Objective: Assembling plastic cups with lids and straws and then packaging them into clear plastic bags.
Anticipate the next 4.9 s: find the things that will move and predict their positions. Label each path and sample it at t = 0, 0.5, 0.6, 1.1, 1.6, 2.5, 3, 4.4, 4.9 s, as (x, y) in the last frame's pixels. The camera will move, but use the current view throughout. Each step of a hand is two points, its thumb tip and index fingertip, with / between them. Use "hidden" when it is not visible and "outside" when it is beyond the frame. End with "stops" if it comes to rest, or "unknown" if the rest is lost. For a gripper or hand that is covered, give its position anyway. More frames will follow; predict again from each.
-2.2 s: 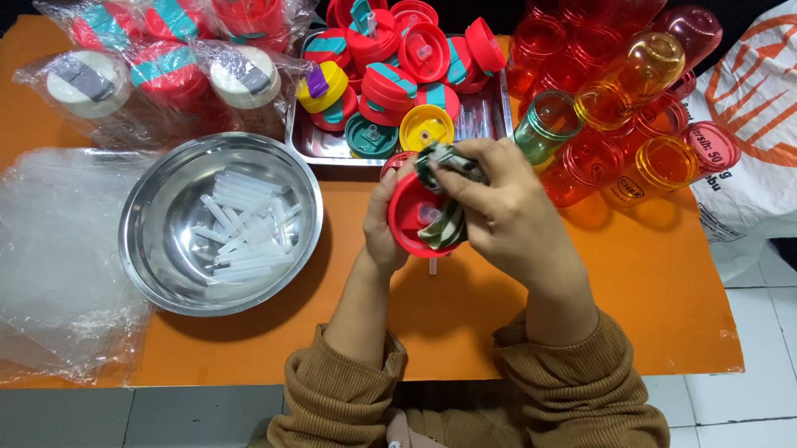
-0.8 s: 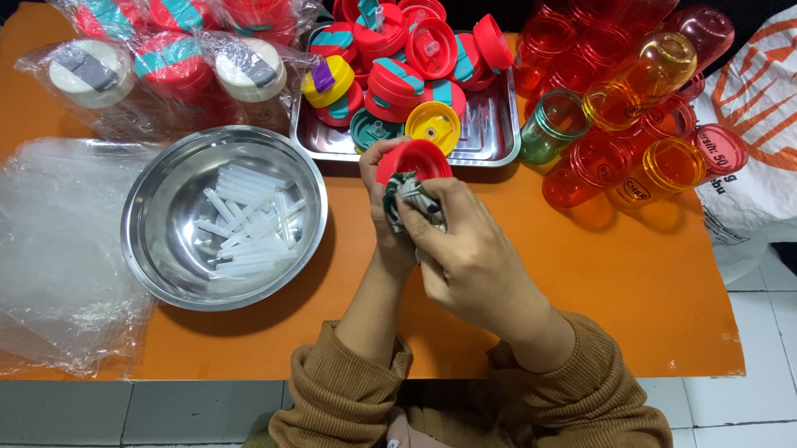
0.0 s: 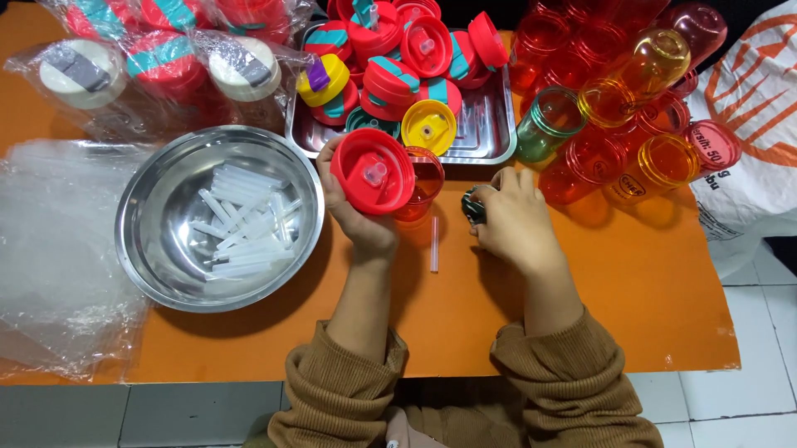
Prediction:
red lid with teal flap: (372, 172) (372, 171) (371, 169) (398, 179) (403, 184) (413, 191) (416, 182) (507, 168) (452, 176)
green and white patterned cloth: (473, 208) (504, 227) stops
translucent white straw: (435, 244) (446, 232) (480, 187) (459, 212) (443, 224) (468, 205) (453, 185) (479, 132) hidden
transparent red cup: (420, 184) (420, 184) (420, 184) (420, 184) hidden hidden hidden (404, 177) (420, 189)
left hand: (334, 167)/(341, 136) (335, 167)/(341, 136) (334, 166)/(340, 136) (367, 174)/(373, 133) (387, 181)/(392, 135) (398, 189)/(408, 141) (395, 172)/(406, 137) (443, 193)/(380, 142) (442, 206)/(418, 152)
right hand: (478, 230)/(478, 203) (437, 227)/(460, 258) (466, 204)/(467, 207) (453, 200)/(450, 184) (441, 211)/(438, 198) (460, 189)/(450, 189) (460, 223)/(505, 153) (477, 180)/(551, 131) (422, 208)/(453, 143)

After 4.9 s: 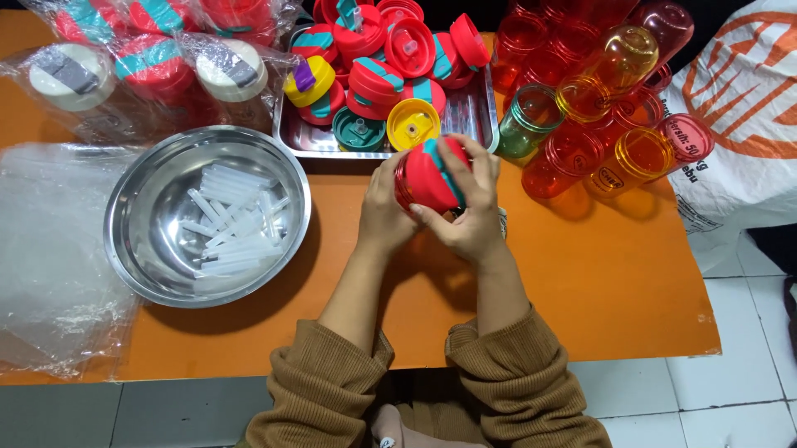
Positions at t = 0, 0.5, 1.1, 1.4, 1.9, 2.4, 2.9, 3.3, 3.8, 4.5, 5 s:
red lid with teal flap: (438, 173) (433, 187) (430, 183) (402, 159) (432, 182) (434, 177) (428, 175) (422, 181) (411, 188) stops
transparent red cup: (408, 187) (413, 208) (417, 206) (407, 199) (425, 228) (426, 211) (422, 212) (419, 214) (404, 215) stops
clear plastic bag: hidden hidden hidden hidden hidden hidden hidden hidden (20, 259) (20, 259) (20, 281)
left hand: (431, 204)/(406, 152) (443, 226)/(425, 194) (443, 214)/(423, 175) (433, 190)/(388, 153) (454, 224)/(435, 171) (433, 202)/(414, 166) (432, 210)/(411, 163) (426, 216)/(399, 170) (390, 266)/(380, 244) (109, 317)/(57, 318) (46, 349)/(4, 345)
right hand: (411, 206)/(439, 141) (417, 203)/(421, 171) (415, 195)/(427, 161) (447, 213)/(437, 153) (459, 197)/(449, 144) (407, 195)/(457, 150) (406, 202)/(443, 154) (401, 210)/(431, 163) (432, 220)/(454, 180) (106, 347)/(67, 329) (143, 333)/(141, 328)

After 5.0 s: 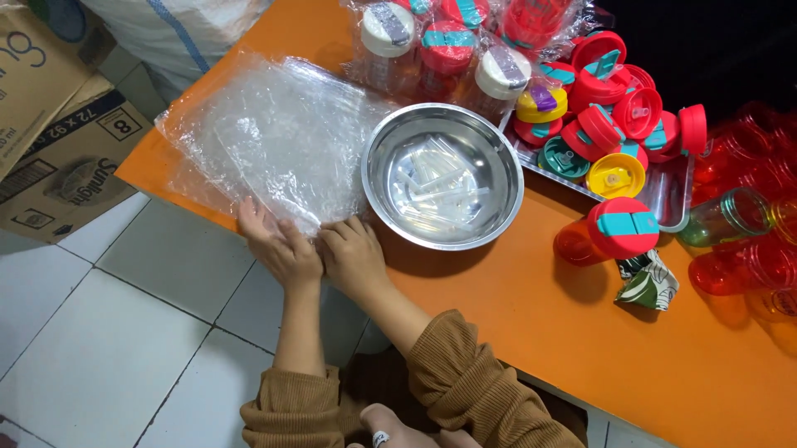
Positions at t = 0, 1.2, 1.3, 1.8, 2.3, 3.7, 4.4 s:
clear plastic bag: (276, 159) (611, 189) (624, 203) (603, 258) (583, 279) (627, 281) (638, 293)
left hand: (280, 219)/(244, 201) (558, 348)/(541, 235) (570, 319)/(544, 238) (478, 244)/(483, 249) (478, 233)/(483, 233) (507, 226)/(510, 225) (530, 250)/(515, 244)
right hand: (320, 242)/(319, 237) (572, 319)/(582, 271) (580, 324)/(577, 275) (679, 314)/(692, 283) (676, 322)/(673, 319) (710, 326)/(696, 328) (772, 330)/(746, 322)

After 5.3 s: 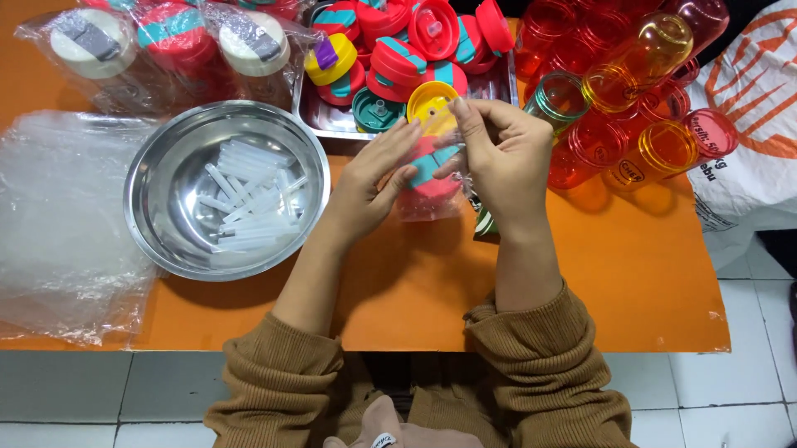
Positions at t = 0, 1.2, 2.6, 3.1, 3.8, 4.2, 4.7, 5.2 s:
red lid with teal flap: (433, 167) (472, 156) (500, 170) (473, 177) (469, 173) (464, 175) (462, 176) (450, 177)
transparent red cup: (426, 202) (443, 191) (440, 171) (419, 172) (417, 172) (416, 181) (421, 191) (418, 193)
clear plastic bag: (432, 168) (383, 150) (403, 164) (403, 172) (393, 174) (388, 177) (388, 181) (383, 185)
left hand: (417, 169)/(423, 131) (361, 148)/(380, 132) (390, 164)/(401, 138) (417, 185)/(405, 137) (441, 202)/(427, 183) (440, 200)/(426, 178) (429, 188)/(429, 186) (442, 200)/(425, 151)
right hand: (462, 100)/(444, 106) (480, 185)/(480, 147) (493, 194)/(530, 134) (457, 205)/(504, 138) (448, 190)/(491, 136) (436, 188)/(482, 136) (437, 181)/(481, 140) (449, 165)/(475, 138)

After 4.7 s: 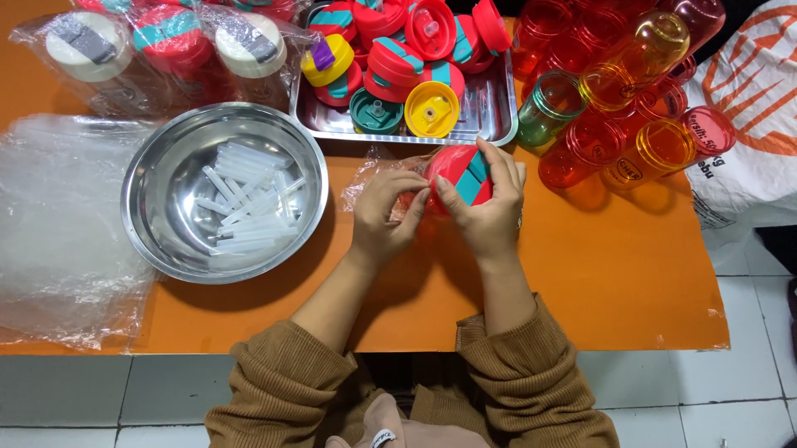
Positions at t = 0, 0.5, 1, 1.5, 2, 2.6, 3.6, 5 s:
red lid with teal flap: (461, 177) (449, 178) (416, 153) (408, 148) (412, 151) (416, 165) (422, 175) (445, 165)
clear plastic bag: (386, 183) (382, 186) (400, 190) (405, 192) (407, 196) (403, 191) (429, 146) (434, 172)
left hand: (428, 190)/(427, 187) (441, 202)/(423, 152) (396, 167)/(388, 131) (386, 159)/(381, 124) (388, 159)/(384, 127) (400, 182)/(388, 134) (377, 138)/(402, 98) (375, 138)/(391, 120)
right hand: (436, 183)/(479, 140) (447, 166)/(473, 139) (454, 189)/(441, 177) (416, 192)/(425, 192) (417, 193)/(420, 186) (453, 171)/(435, 144) (475, 127)/(461, 98) (455, 157)/(470, 133)

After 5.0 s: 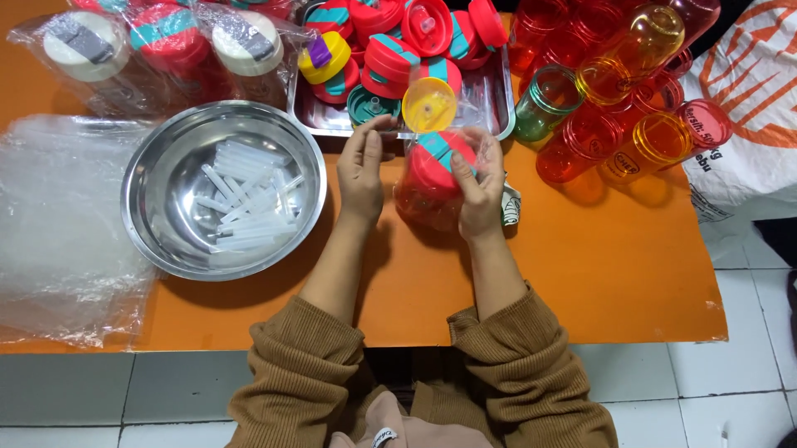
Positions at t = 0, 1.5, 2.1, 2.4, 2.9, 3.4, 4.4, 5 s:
red lid with teal flap: (443, 161) (430, 172) (420, 163) (418, 164) (422, 174) stops
left hand: (373, 134)/(389, 116) (392, 145)/(428, 130) (367, 144)/(405, 128) (362, 146)/(396, 107) (354, 142)/(395, 116) (388, 135)/(394, 135) (382, 142)/(399, 155) (392, 161)/(400, 167)
right hand: (453, 153)/(468, 128) (433, 190)/(434, 151) (497, 159)/(501, 87) (440, 180)/(478, 109) (465, 145)/(473, 144) (465, 171)/(463, 115) (485, 152)/(459, 166) (478, 174)/(454, 165)

